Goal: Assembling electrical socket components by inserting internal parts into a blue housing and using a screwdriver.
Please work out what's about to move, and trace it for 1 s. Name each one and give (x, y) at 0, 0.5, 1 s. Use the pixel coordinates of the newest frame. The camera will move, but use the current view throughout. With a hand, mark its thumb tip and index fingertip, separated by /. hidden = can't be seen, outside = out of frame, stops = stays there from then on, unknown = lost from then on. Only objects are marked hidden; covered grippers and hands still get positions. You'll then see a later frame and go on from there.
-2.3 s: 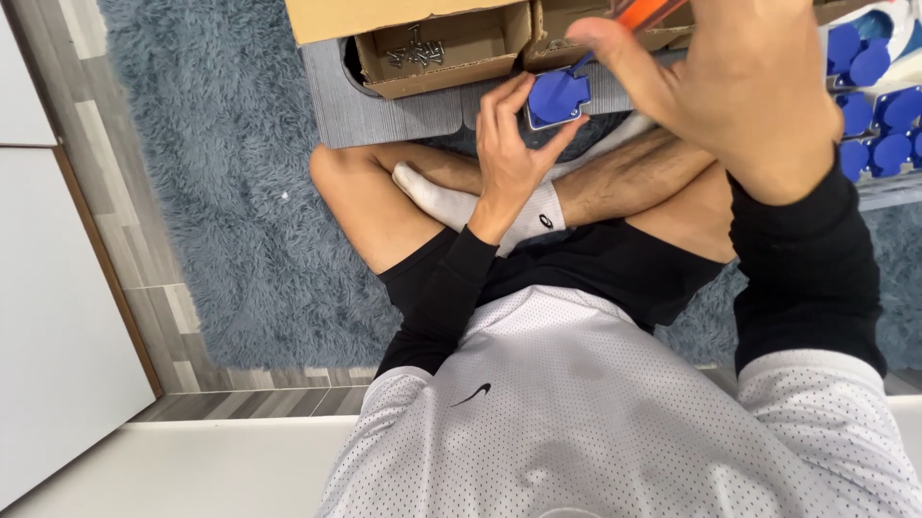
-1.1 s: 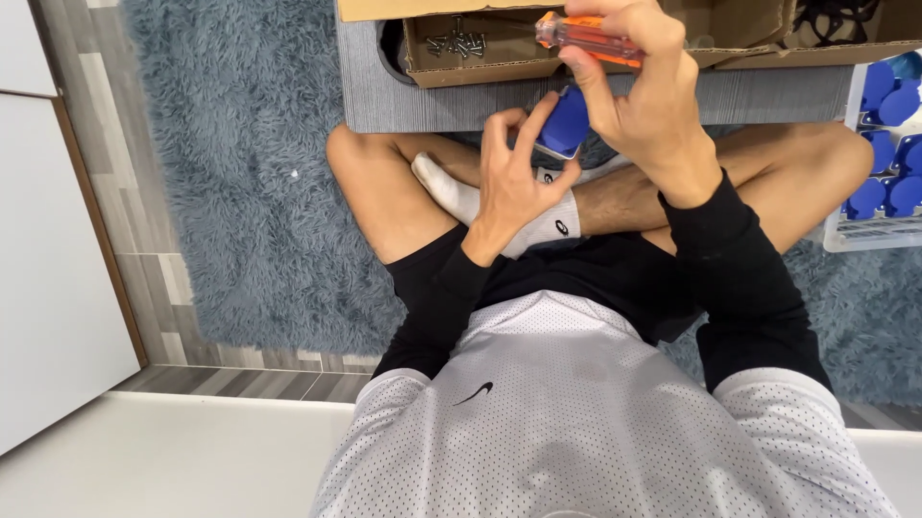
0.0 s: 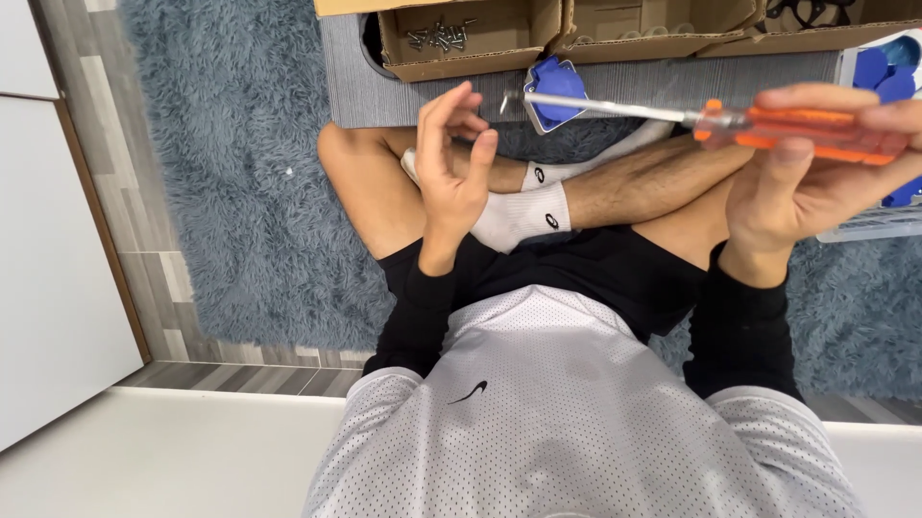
orange-handled screwdriver: (735, 124) (707, 155) (719, 162)
small metal screw: (504, 104) (512, 139) (534, 165)
left hand: (498, 134)/(471, 87) (518, 152)/(517, 128) (533, 178)/(537, 156)
right hand: (796, 137)/(876, 108) (766, 162)/(832, 141) (769, 164)/(848, 127)

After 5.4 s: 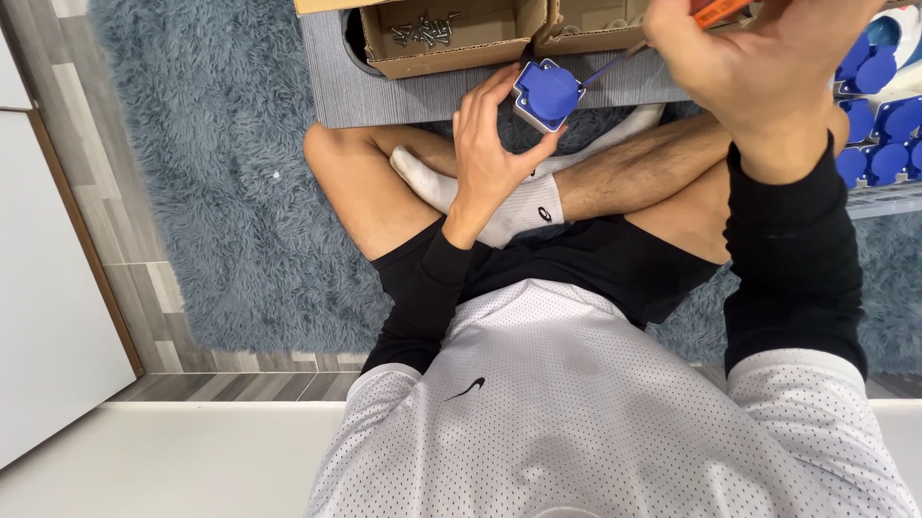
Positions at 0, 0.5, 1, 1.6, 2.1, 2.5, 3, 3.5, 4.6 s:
orange-handled screwdriver: hidden hidden (690, 10) outside (670, 12) (667, 12) (666, 28) (668, 14) (677, 14)

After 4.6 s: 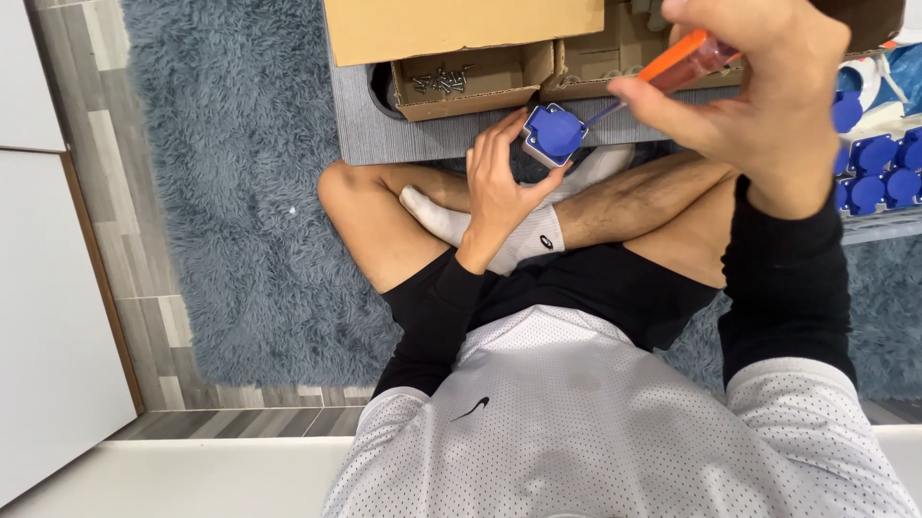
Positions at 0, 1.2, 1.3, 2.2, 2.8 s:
right hand: (619, 72)/(680, 7) (606, 85)/(678, 10) (666, 89)/outside (648, 85)/outside (610, 60)/outside

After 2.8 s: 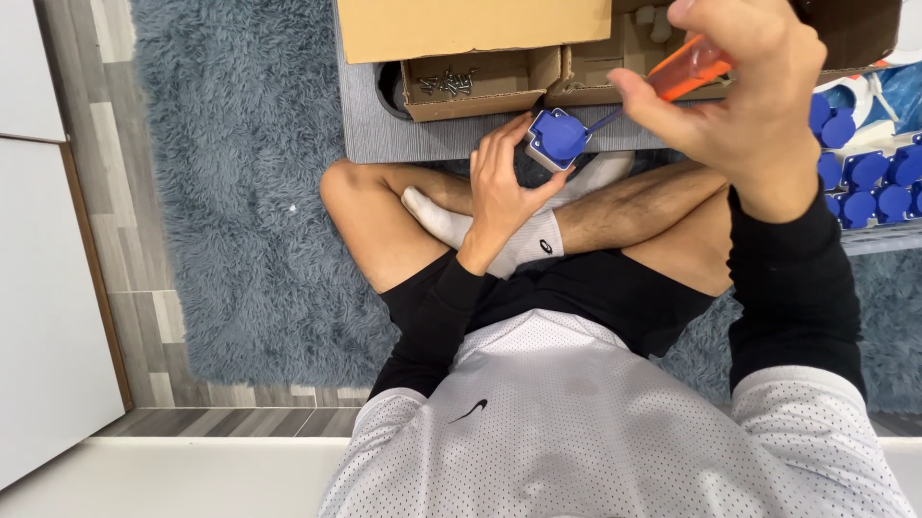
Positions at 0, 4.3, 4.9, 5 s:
right hand: (618, 68)/(686, 10) (605, 79)/(702, 20) (652, 112)/(688, 58) (636, 106)/(678, 62)

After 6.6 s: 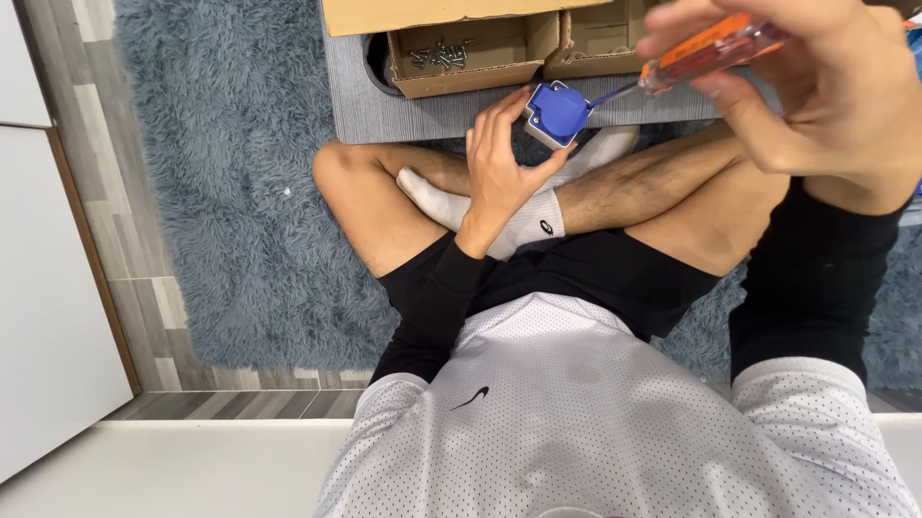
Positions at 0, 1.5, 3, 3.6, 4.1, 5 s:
orange-handled screwdriver: (671, 69) (678, 67) (538, 44) (542, 47) (605, 78) (653, 154)
small metal screw: hidden hidden hidden hidden (461, 32) (480, 150)
left hand: (571, 143)/(528, 95) (570, 143)/(527, 95) (564, 134)/(523, 98) (567, 140)/(525, 101) (535, 146)/(503, 103) (488, 163)/(488, 143)
right hand: (701, 90)/(702, 4) (675, 90)/outside (542, 66)/(587, 48) (546, 69)/(593, 51) (628, 98)/(690, 95) (714, 160)/(758, 136)

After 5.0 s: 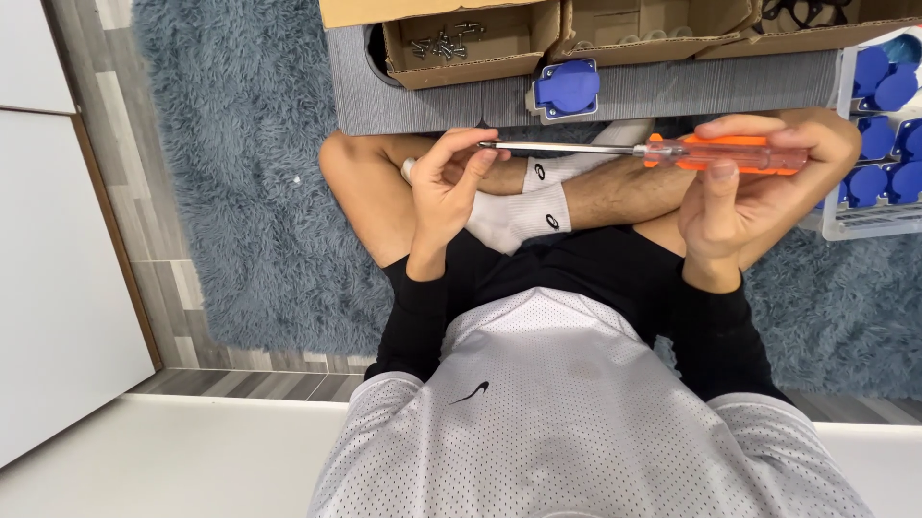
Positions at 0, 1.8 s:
orange-handled screwdriver: (664, 151) (723, 61)
small metal screw: (484, 144) (609, 98)
left hand: (494, 156)/(494, 135) (565, 125)/(544, 77)
right hand: (729, 160)/(780, 134) (760, 54)/(872, 5)

